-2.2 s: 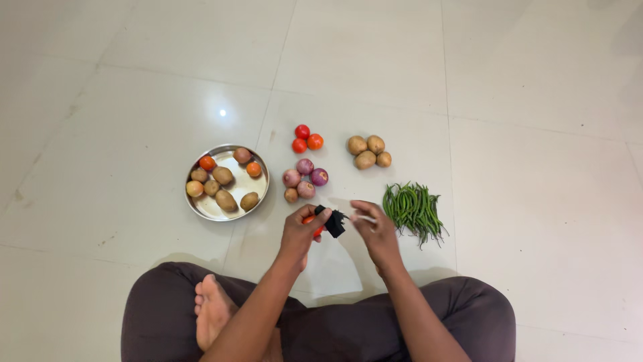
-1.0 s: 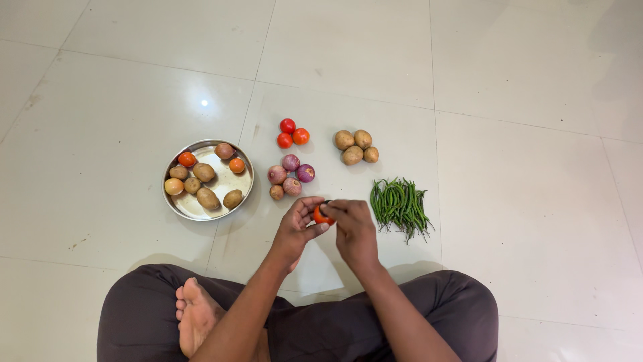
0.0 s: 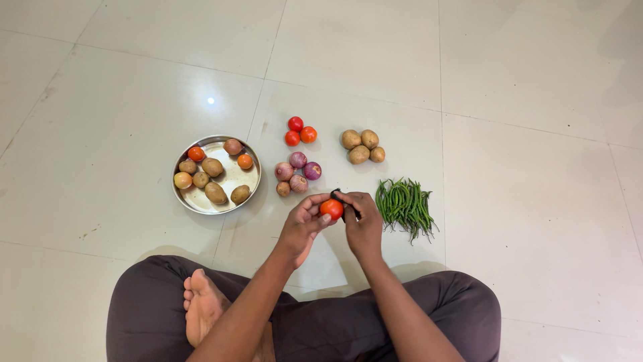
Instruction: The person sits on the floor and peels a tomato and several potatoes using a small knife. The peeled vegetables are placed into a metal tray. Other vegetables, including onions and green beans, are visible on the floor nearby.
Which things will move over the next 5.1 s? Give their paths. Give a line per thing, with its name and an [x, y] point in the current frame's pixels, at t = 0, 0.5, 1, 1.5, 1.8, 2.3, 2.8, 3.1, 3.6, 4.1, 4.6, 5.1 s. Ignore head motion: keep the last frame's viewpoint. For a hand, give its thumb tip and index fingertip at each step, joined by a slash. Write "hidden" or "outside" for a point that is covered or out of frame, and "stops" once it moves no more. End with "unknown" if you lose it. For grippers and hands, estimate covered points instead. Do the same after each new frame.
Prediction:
red tomato: [332, 209] [324, 204] [318, 203] [317, 204] [323, 207] [320, 200] [323, 202] [315, 202] [306, 182] [271, 119] [277, 123] [281, 129]
small black cloth: [342, 201] [330, 195] [324, 199] [323, 199] [326, 198] [337, 201] [335, 201] [322, 200] [328, 213] [329, 206] [324, 205] [325, 211]
left hand: [330, 216]/[330, 197] [326, 213]/[321, 194] [324, 211]/[317, 196] [325, 211]/[319, 196] [330, 219]/[317, 193] [318, 205]/[316, 191] [323, 211]/[320, 188] [319, 211]/[310, 196] [306, 185]/[290, 175] [275, 125]/[258, 117] [278, 127]/[269, 113] [223, 145]/[218, 136]
right hand: [347, 207]/[337, 194] [339, 210]/[331, 194] [336, 214]/[327, 198] [334, 215]/[324, 199] [339, 212]/[328, 197] [340, 205]/[336, 190] [339, 206]/[332, 188] [332, 217]/[322, 200] [332, 213]/[326, 201] [338, 210]/[324, 201] [330, 209]/[319, 199] [329, 213]/[318, 202]

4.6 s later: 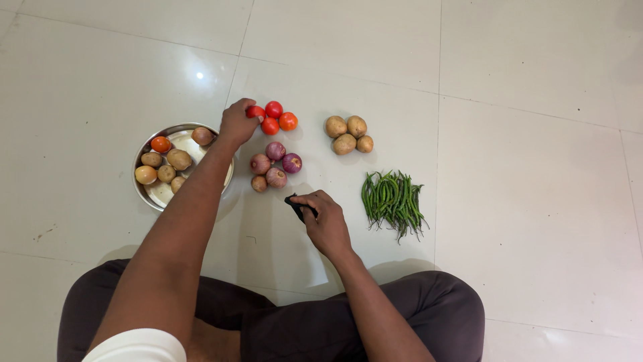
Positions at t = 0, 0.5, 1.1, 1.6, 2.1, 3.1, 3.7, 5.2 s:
small black cloth: [298, 206] [298, 212] [293, 224] [294, 219] [316, 211] [306, 196] [302, 207] [298, 201]
brown potato: [179, 159] [179, 159] [179, 159] [188, 158] [223, 208] [293, 204] [289, 209] [293, 201]
left hand: [260, 117]/[251, 101] [194, 137]/[188, 127] [192, 161]/[183, 146] [203, 162]/[193, 142] [216, 200]/[232, 178] [294, 201]/[301, 191] [288, 198]/[294, 200] [294, 208]/[302, 192]
right hand: [305, 210]/[292, 199] [303, 215]/[291, 203] [301, 227]/[288, 220] [302, 222]/[287, 214] [319, 212]/[315, 199] [315, 204]/[306, 189] [307, 220]/[292, 204] [309, 220]/[297, 205]

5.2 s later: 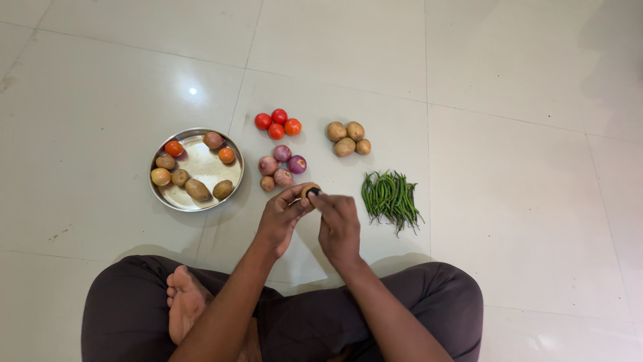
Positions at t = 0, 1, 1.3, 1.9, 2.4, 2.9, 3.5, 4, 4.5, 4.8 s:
right hand: [324, 210]/[313, 195] [321, 206]/[312, 190] [328, 201]/[317, 183] [315, 212]/[305, 194] [316, 209]/[307, 192] [314, 210]/[305, 194] [321, 202]/[311, 186] [330, 203]/[319, 186] [325, 206]/[316, 188] [325, 209]/[315, 193]

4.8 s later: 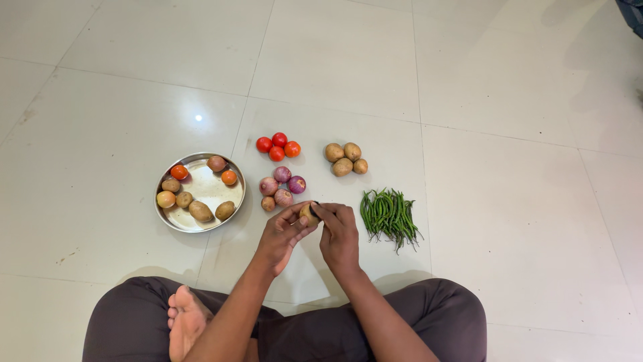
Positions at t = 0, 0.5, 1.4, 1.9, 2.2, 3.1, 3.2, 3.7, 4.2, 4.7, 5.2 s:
left hand: [306, 218]/[311, 204] [309, 222]/[312, 208] [310, 227]/[311, 203] [311, 227]/[313, 200] [306, 224]/[304, 199] [311, 227]/[311, 203] [307, 225]/[306, 199] [310, 220]/[311, 199] [313, 232]/[311, 200] [304, 221]/[307, 202] [304, 223]/[305, 206]

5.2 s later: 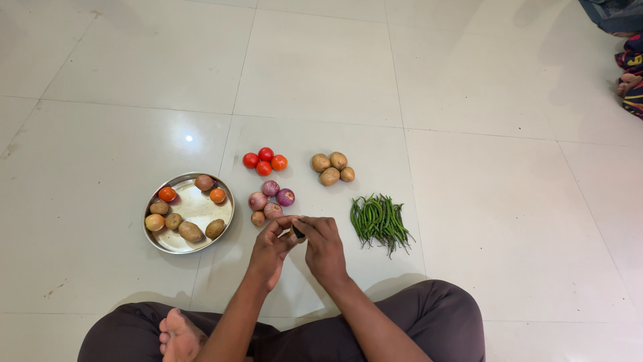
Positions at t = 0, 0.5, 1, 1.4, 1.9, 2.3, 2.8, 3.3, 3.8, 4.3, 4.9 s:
small black cloth: [298, 230] [315, 221] [311, 220] [340, 211] [349, 215] [298, 238] [303, 223] [333, 214] [302, 229] [294, 230] [295, 228]
brown potato: [296, 233] [296, 219] [305, 229] [271, 211] [299, 238] [292, 225] [297, 225] [297, 230] [298, 231] [293, 227] [296, 224]
left hand: [297, 237]/[297, 220] [293, 228]/[289, 211] [301, 239]/[298, 218] [264, 215]/[263, 201] [304, 249]/[299, 227] [295, 236]/[288, 215] [298, 235]/[298, 215] [296, 238]/[296, 220] [302, 239]/[302, 219] [298, 238]/[292, 214] [296, 235]/[294, 216]
right hand: [307, 235]/[296, 220] [322, 224]/[314, 211] [320, 225]/[309, 214] [343, 211]/[345, 202] [357, 224]/[345, 218] [312, 244]/[299, 233] [315, 231]/[305, 220] [339, 218]/[331, 207] [315, 236]/[302, 224] [308, 240]/[295, 227] [308, 241]/[294, 226]

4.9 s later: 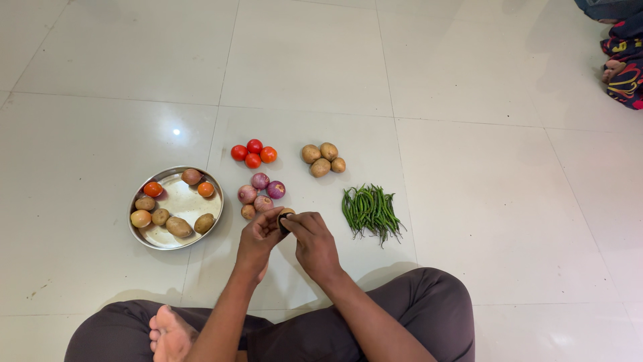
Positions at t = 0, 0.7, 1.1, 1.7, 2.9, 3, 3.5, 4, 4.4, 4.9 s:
small black cloth: [284, 221] [308, 218] [291, 219] [312, 214] [306, 226] [311, 221] [294, 218] [297, 221] [300, 215] [307, 220]
brown potato: [285, 217] [276, 214] [283, 219] [291, 222] [279, 229] [281, 229] [285, 217] [288, 222] [294, 225] [293, 227]
left hand: [286, 228]/[283, 209] [281, 225]/[274, 202] [288, 228]/[285, 209] [291, 230]/[288, 210] [293, 224]/[296, 226] [291, 225]/[292, 223] [290, 224]/[288, 209] [296, 232]/[290, 210] [296, 234]/[294, 216] [295, 237]/[293, 218]
right hand: [298, 234]/[283, 220] [314, 220]/[305, 206] [302, 229]/[289, 215] [313, 213]/[310, 201] [302, 219]/[301, 217] [308, 214]/[310, 212] [304, 231]/[292, 213] [307, 225]/[295, 214] stops

